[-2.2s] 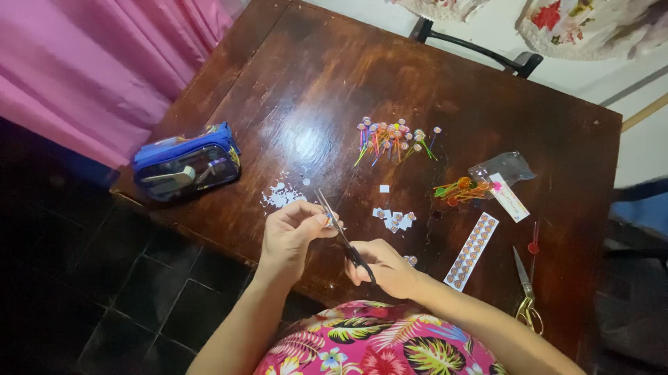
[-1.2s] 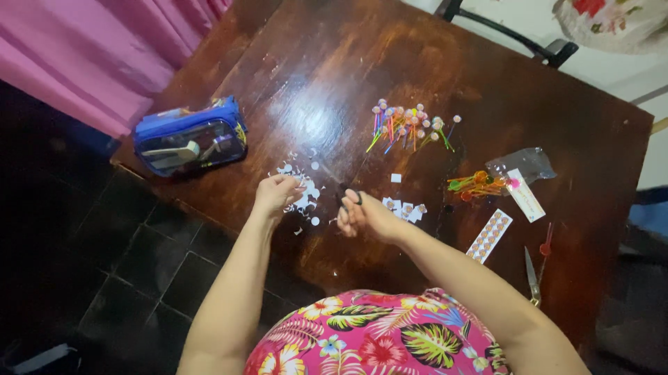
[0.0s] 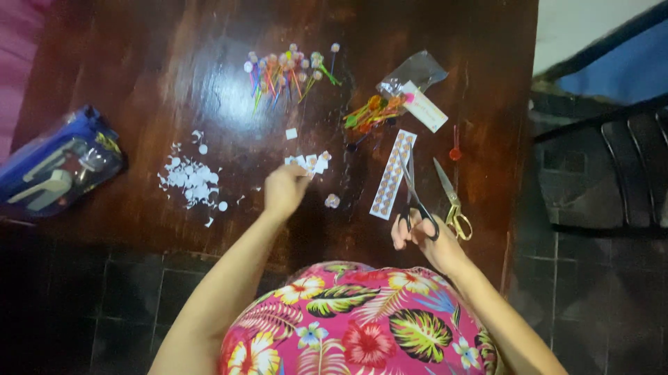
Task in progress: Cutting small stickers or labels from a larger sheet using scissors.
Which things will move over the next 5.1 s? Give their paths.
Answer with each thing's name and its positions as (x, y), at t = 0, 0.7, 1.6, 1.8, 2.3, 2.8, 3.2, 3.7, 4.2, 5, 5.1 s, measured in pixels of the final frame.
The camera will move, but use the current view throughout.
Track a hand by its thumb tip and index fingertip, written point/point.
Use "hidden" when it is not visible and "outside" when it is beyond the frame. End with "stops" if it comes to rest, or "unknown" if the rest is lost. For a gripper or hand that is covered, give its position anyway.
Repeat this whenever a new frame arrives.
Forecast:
black-handled scissors: (412, 196) hidden hidden (416, 170) (421, 188) (418, 182) (324, 191) (286, 208) (289, 205) (290, 210) (289, 211)
small printed sticker: hidden hidden hidden hidden (287, 164) (274, 152) (255, 163) (257, 185) (260, 184) stops
left hand: (308, 178)/(305, 174) (308, 175)/(302, 169) (303, 177)/(299, 173) (269, 161)/(265, 162) (289, 169)/(289, 164) (272, 154)/(271, 150) (253, 170)/(248, 153) (242, 181)/(246, 178) (242, 184)/(252, 183) (252, 187)/(261, 185) (249, 187)/(258, 184)

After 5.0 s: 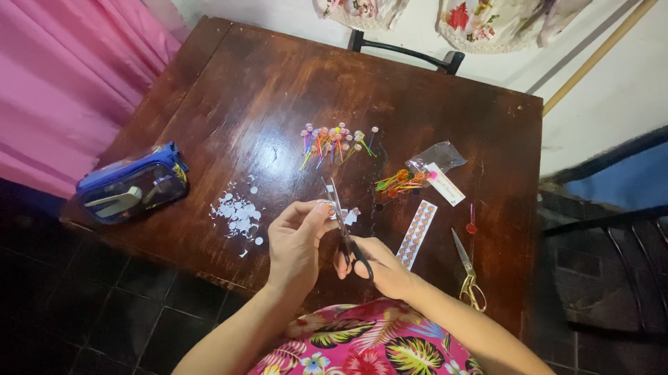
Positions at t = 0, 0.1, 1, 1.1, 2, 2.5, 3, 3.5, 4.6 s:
left hand: (321, 209)/(327, 209) (319, 208)/(326, 208) (317, 209)/(324, 210) (318, 208)/(323, 211) (325, 211)/(328, 212) (333, 218)/(337, 216) (329, 215)/(334, 214) (326, 216)/(331, 214) (332, 209)/(337, 207)
right hand: (359, 268)/(344, 270) (353, 267)/(343, 270) (354, 269)/(351, 274) (355, 269)/(353, 273) (363, 271)/(362, 274) (361, 267)/(359, 271) (361, 271)/(355, 273) (362, 276)/(361, 277) (357, 266)/(354, 273)

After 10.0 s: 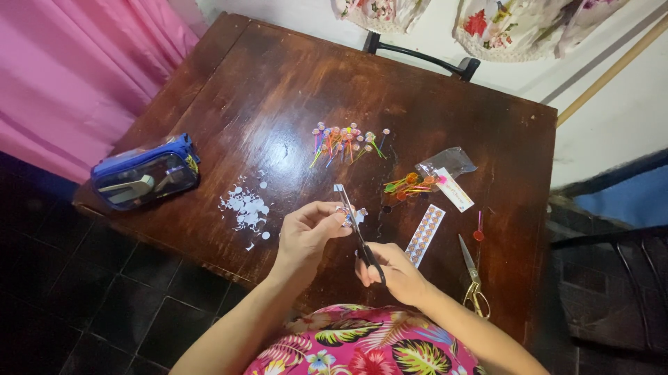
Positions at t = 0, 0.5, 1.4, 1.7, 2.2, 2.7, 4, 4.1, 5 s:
black-handled scissors: (360, 239) (359, 240) (356, 244) (355, 244) (357, 242) (357, 244) (358, 243) (358, 243) (353, 253)
small printed sticker: (342, 211) (339, 209) (337, 211) (337, 211) (343, 215) (340, 214) (342, 218) (342, 218) (333, 233)
left hand: (340, 215)/(346, 212) (335, 212)/(341, 210) (329, 209)/(335, 208) (326, 208)/(332, 207) (337, 216)/(343, 216) (336, 215)/(343, 213) (337, 217)/(342, 218) (337, 218)/(340, 219) (329, 229)/(327, 230)

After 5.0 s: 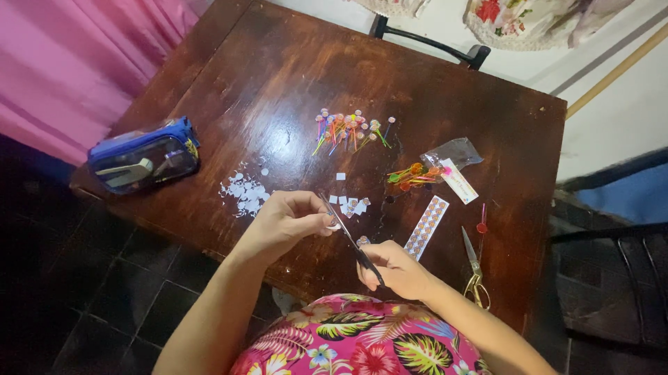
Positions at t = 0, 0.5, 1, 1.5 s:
black-handled scissors: (353, 244) (371, 244) (441, 249) (452, 254)
left hand: (329, 219)/(327, 220) (271, 187)/(273, 191) (250, 189)/(248, 191) (241, 185)/(241, 187)
right hand: (363, 273)/(373, 280) (377, 277)/(383, 284) (454, 283)/(441, 293) (467, 289)/(452, 300)

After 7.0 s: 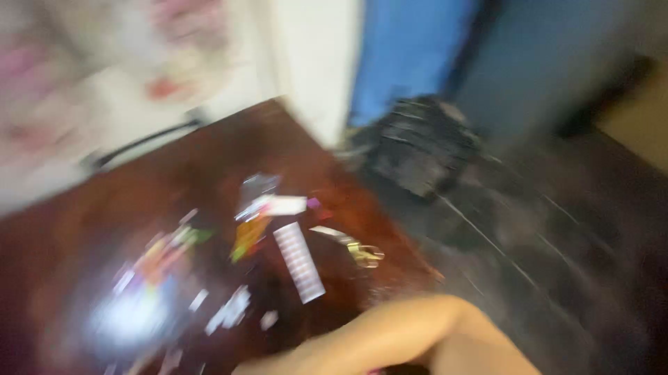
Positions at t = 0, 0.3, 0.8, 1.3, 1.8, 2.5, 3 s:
black-handled scissors: hidden outside (189, 368) outside outside outside (174, 372)

